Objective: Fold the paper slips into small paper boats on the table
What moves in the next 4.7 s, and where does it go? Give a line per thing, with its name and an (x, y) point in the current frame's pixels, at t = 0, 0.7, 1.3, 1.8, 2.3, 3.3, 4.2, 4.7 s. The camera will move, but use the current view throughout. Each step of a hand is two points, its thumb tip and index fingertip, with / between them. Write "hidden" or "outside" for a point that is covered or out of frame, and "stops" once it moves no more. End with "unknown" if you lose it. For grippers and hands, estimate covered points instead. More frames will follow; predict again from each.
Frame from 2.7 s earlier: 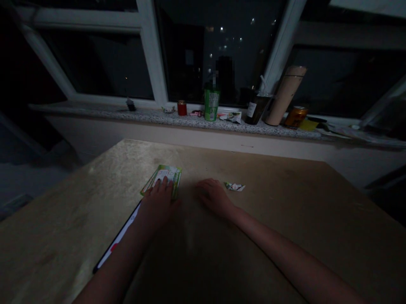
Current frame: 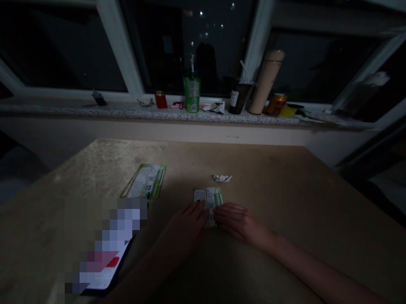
green and white printed paper slip: (209, 205) (232, 229) (230, 222) (227, 217) (226, 214) (227, 215) stops
left hand: (204, 228)/(209, 213) (217, 252)/(228, 229) (214, 251)/(225, 231) (212, 247)/(220, 220) (230, 256)/(238, 226) unknown
right hand: (221, 227)/(212, 222) (250, 269)/(238, 246) (242, 238)/(242, 239) (235, 210)/(236, 218) (233, 206)/(232, 208) (230, 206)/(228, 204) (230, 206)/(225, 206) (230, 206)/(225, 206)

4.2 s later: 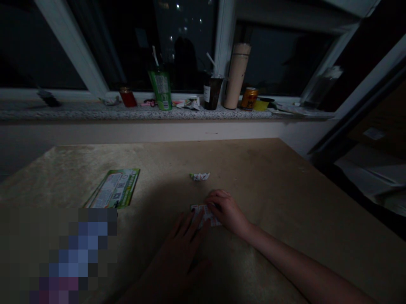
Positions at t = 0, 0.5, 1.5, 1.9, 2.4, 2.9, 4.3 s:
left hand: (205, 258)/(212, 222) (206, 258)/(213, 222) (208, 271)/(211, 225) (204, 261)/(212, 227) (197, 267)/(202, 232) (192, 271)/(197, 231) (205, 275)/(209, 232)
right hand: (209, 205)/(203, 206) (208, 206)/(203, 206) (226, 251)/(213, 228) (225, 249)/(213, 228) (227, 244)/(214, 227) (226, 244)/(214, 228) (235, 231)/(226, 229)

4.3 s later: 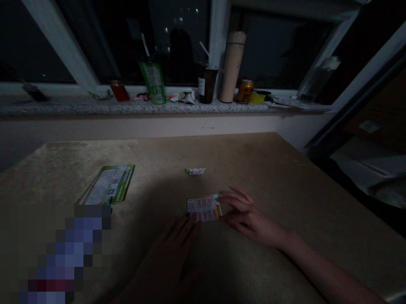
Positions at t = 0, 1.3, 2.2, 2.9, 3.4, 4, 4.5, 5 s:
green and white printed paper slip: (204, 209) (199, 210) (199, 211) (199, 211) (199, 205) stops
left hand: (199, 266)/(204, 225) (196, 230)/(197, 209) (193, 243)/(199, 212) (192, 250)/(200, 216) (189, 244)/(197, 212) (189, 240)/(194, 212) (198, 245)/(200, 209) (198, 245)/(201, 207)
right hand: (229, 224)/(221, 222) (217, 246)/(203, 228) (207, 229)/(201, 225) (206, 226)/(204, 221) (206, 212)/(204, 214) (201, 195)/(200, 197) stops

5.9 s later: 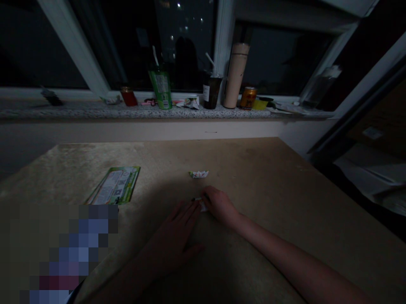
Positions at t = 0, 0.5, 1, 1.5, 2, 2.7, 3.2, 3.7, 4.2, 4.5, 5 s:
right hand: (204, 196)/(202, 198) (203, 196)/(202, 198) (208, 201)/(205, 195) (210, 221)/(202, 209) (208, 220)/(201, 205) (209, 211)/(202, 207) (209, 211)/(202, 205) (216, 219)/(205, 210) (219, 222)/(206, 212) (217, 220)/(205, 212) (216, 220)/(205, 213)

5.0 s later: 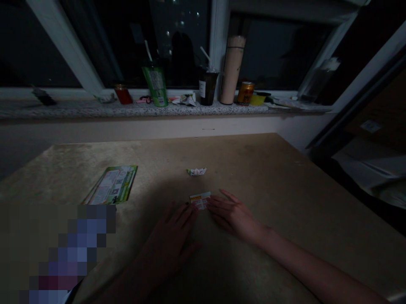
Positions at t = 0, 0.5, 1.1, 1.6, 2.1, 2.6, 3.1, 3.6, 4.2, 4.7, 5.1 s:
left hand: (200, 242)/(201, 212) (196, 245)/(200, 214) (195, 242)/(200, 214) (198, 249)/(202, 213) (199, 245)/(203, 212) (199, 246)/(203, 213) (199, 246)/(202, 213) (195, 246)/(199, 215) (192, 244)/(198, 213) (191, 238)/(198, 212) (192, 237)/(199, 216)
right hand: (214, 216)/(204, 210) (214, 215)/(204, 210) (211, 223)/(201, 209) (212, 226)/(201, 212) (214, 220)/(206, 212) (218, 215)/(209, 211) (219, 213)/(212, 212) (219, 213)/(213, 212) (219, 213)/(212, 212) (218, 212)/(212, 210) (204, 210)/(195, 195)

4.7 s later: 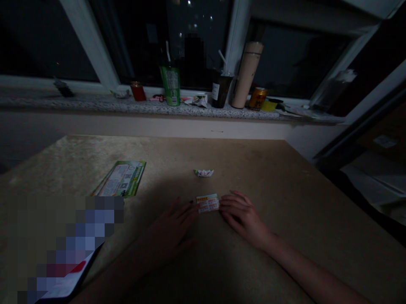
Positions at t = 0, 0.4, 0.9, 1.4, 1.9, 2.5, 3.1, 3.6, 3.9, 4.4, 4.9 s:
green and white printed paper slip: (207, 203) (206, 203) (202, 210) (204, 206) (205, 207) (205, 205) stops
left hand: (196, 238)/(204, 213) (197, 237)/(205, 216) (193, 222)/(198, 204) (189, 213)/(191, 204) (193, 209)/(203, 199) (199, 265)/(206, 215) (204, 255)/(207, 214) (201, 255)/(208, 215) (201, 256)/(209, 216) (201, 256)/(208, 216) (201, 249)/(207, 214)
right hand: (224, 214)/(217, 212) (210, 211)/(202, 195) (205, 207)/(200, 203) (214, 217)/(208, 214) (215, 224)/(206, 221) (215, 212)/(218, 210) (211, 203)/(218, 207) stops

